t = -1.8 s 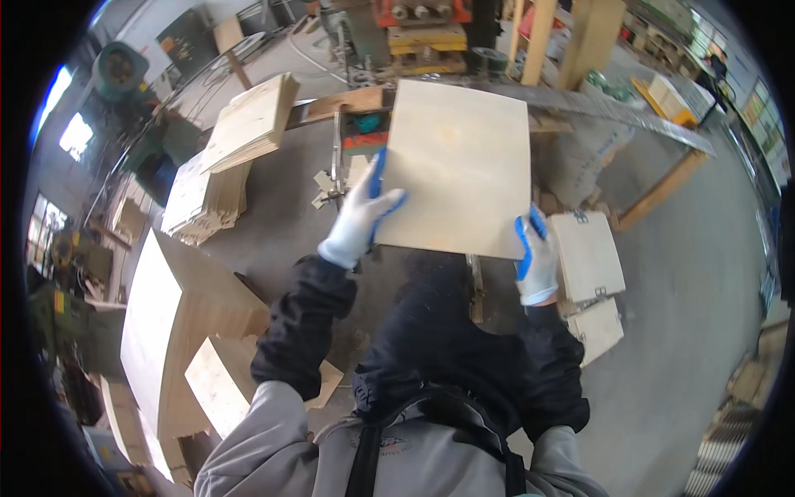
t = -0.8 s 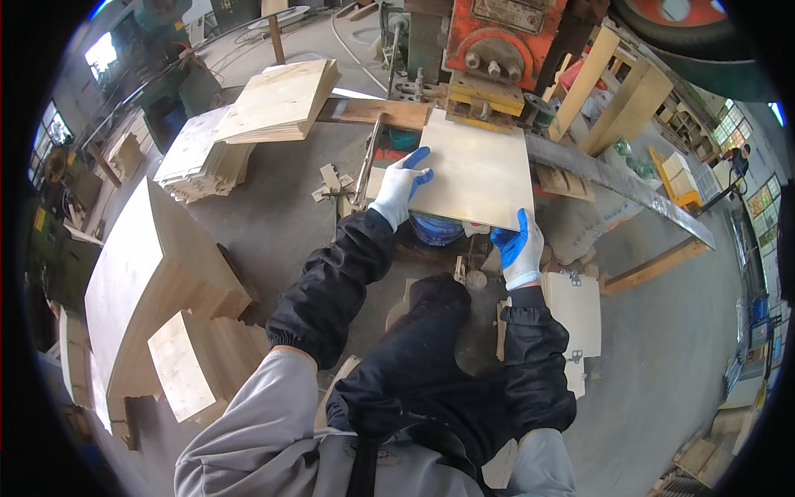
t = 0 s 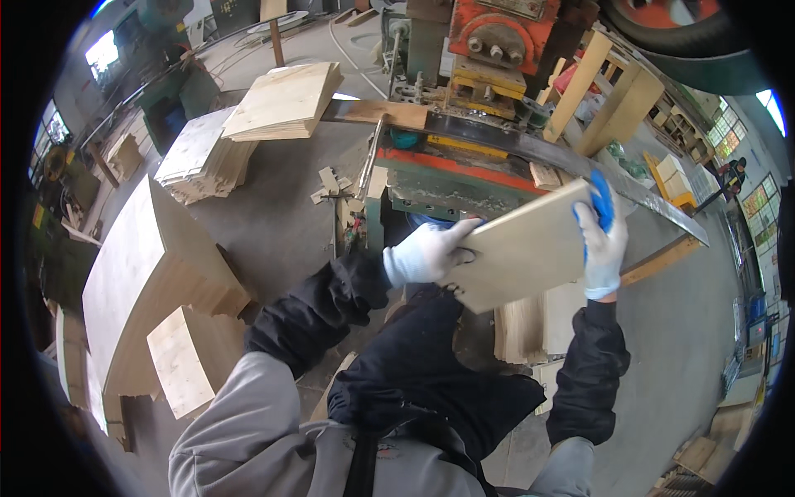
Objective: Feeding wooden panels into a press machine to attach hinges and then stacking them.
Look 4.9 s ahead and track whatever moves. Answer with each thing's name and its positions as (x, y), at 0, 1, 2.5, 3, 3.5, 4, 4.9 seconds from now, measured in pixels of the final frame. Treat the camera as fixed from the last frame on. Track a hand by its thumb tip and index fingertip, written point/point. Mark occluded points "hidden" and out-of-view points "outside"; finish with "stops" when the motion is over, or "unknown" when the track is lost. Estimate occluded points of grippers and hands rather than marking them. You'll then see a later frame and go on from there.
plywood panel: (522, 248) (457, 164) (565, 370) stops
plywood panel: (281, 99) (281, 99) (276, 94) (285, 97) (467, 194) (476, 170) (460, 165)
left hand: (466, 260)/(476, 223) (435, 171)/(436, 171) (285, 124)/(276, 103) (247, 145)/(248, 135) (347, 196)/(365, 177) (429, 181)/(432, 165) (418, 174)/(420, 160)
right hand: (580, 207)/(598, 176) (524, 202)/(518, 201) (486, 316)/(490, 300) (383, 260)/(383, 237) (494, 275)/(487, 264) (530, 210)/(520, 206) (515, 205)/(509, 198)

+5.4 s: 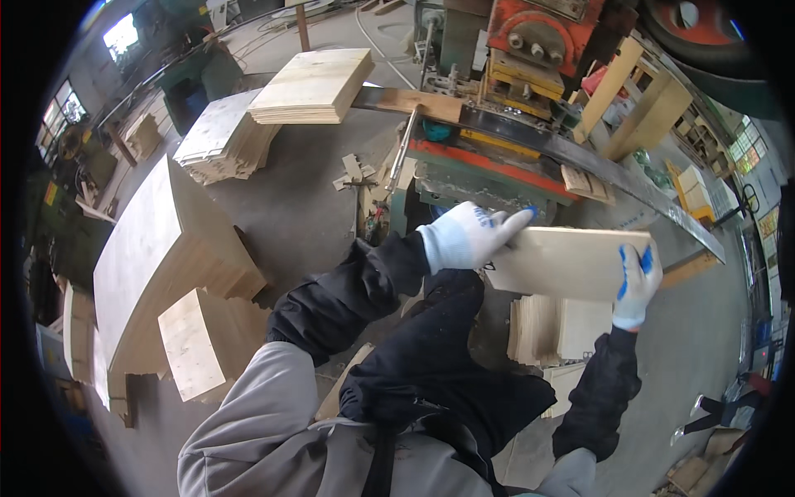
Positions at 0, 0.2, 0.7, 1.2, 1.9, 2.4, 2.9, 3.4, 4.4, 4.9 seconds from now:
plywood panel: (565, 262) (544, 238) (514, 156) (519, 163) (589, 397) (590, 389) (592, 373) stops
plywood panel: (312, 81) (312, 81) (312, 81) (312, 81) (312, 81) (312, 81) (309, 87) (382, 127) (506, 167) (498, 165)
left hand: (497, 253)/(522, 214) (491, 244)/(498, 217) (460, 164)/(463, 160) (457, 168)/(460, 163) (501, 338)/(511, 322) (389, 183)/(385, 160) (304, 113)/(301, 94) (321, 165)/(333, 152) (464, 166)/(465, 145) (459, 163)/(460, 145)
right hand: (629, 246)/(630, 232) (625, 219)/(646, 198) (557, 211)/(560, 197) (550, 217)/(558, 203) (574, 445)/(574, 439) (562, 400)/(579, 390) (472, 279)/(477, 256) (414, 270)/(418, 238) (562, 210)/(550, 208) (549, 207)/(544, 203)

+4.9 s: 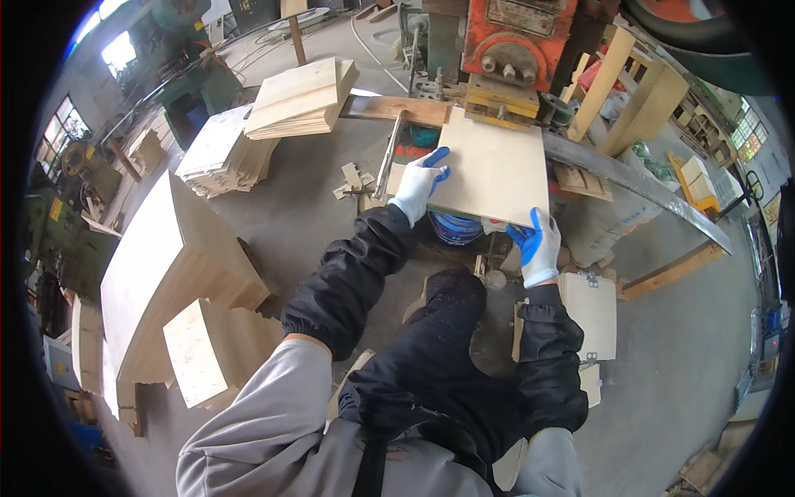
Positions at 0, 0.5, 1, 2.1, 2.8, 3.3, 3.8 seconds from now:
plywood panel: (489, 168) (560, 270) (491, 172) (559, 324) (581, 388) stops
plywood panel: (293, 94) (293, 94) (293, 94) (293, 94) (293, 94) (295, 96) (340, 128)
left hand: (445, 168)/(447, 150) (491, 277)/(516, 236) (450, 165)/(455, 169) (458, 289)/(460, 288) (377, 183)/(375, 166) (288, 133)/(287, 113) (270, 167)/(277, 163)
right hand: (539, 208)/(535, 204) (624, 249)/(631, 227) (545, 213)/(542, 201) (568, 396)/(581, 387) (577, 434)/(586, 435) (542, 303)/(561, 285) (370, 282)/(373, 256)

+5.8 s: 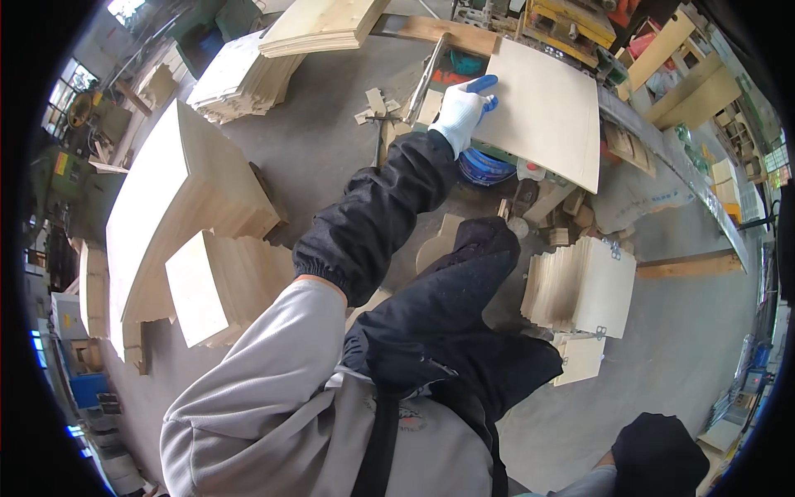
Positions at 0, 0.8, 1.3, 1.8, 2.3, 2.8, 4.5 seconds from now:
plywood panel: (537, 112) (545, 112) (537, 108) (542, 121) (557, 233) (536, 108) (589, 361)
left hand: (491, 99)/(495, 78) (488, 95)/(492, 78) (486, 99)/(490, 80) (488, 109)/(489, 87) (508, 218)/(520, 191) (493, 94)/(494, 96) (428, 148)/(430, 124)

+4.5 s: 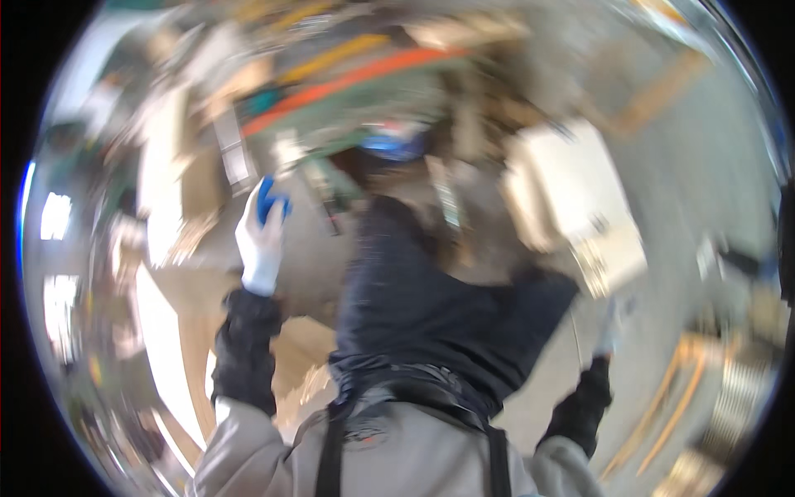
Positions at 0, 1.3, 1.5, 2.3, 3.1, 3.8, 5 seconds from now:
plywood panel: hidden (180, 186) (285, 168) (306, 88) (332, 192) (302, 87) (346, 189)
left hand: (258, 207)/(249, 186) (159, 257)/(165, 243) (242, 239)/(255, 199) (279, 136)/(276, 113) (322, 207)/(307, 155) (279, 127)/(283, 118) (296, 261)/(297, 242)
right hand: (600, 293)/(618, 291) (312, 291)/(303, 255) (401, 235)/(388, 224) (383, 91)/(376, 98) (457, 86)/(458, 50) (396, 92)/(401, 71) (480, 28)/(478, 34)

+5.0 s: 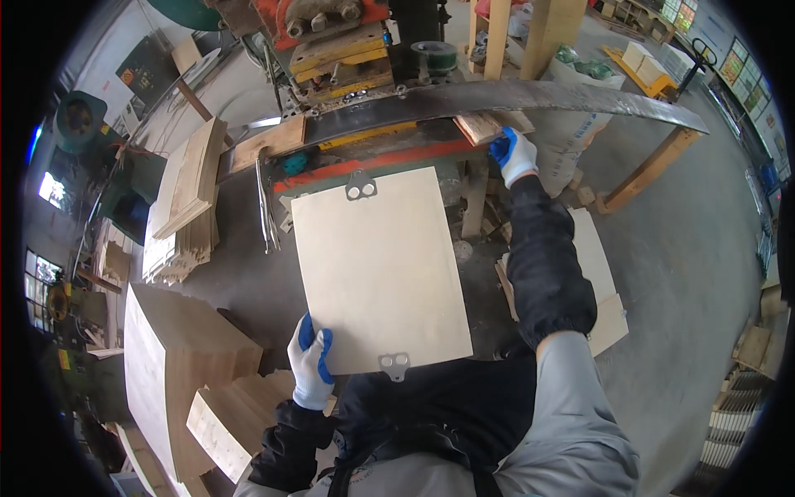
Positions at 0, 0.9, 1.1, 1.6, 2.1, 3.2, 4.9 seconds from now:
plywood panel: (379, 271) (601, 356) (648, 351) (580, 349) (580, 349) (580, 349) hidden
plywood panel: (184, 178) (184, 178) (184, 178) (186, 172) (193, 174) (389, 154) (392, 164)
small wooden scrap boards: (489, 127) (448, 128) stops
left hand: (323, 328)/(322, 309) (503, 348)/(502, 322) (501, 344)/(502, 319) (198, 203)/(174, 188) (195, 211)/(187, 197) (323, 202)/(316, 174) (320, 190)/(325, 189)
right hand: (504, 124)/(502, 129) (578, 402)/(575, 392) (624, 388)/(619, 380) (585, 353)/(595, 345) (439, 299)/(447, 267) (452, 175)/(433, 182) (451, 201)/(454, 183)

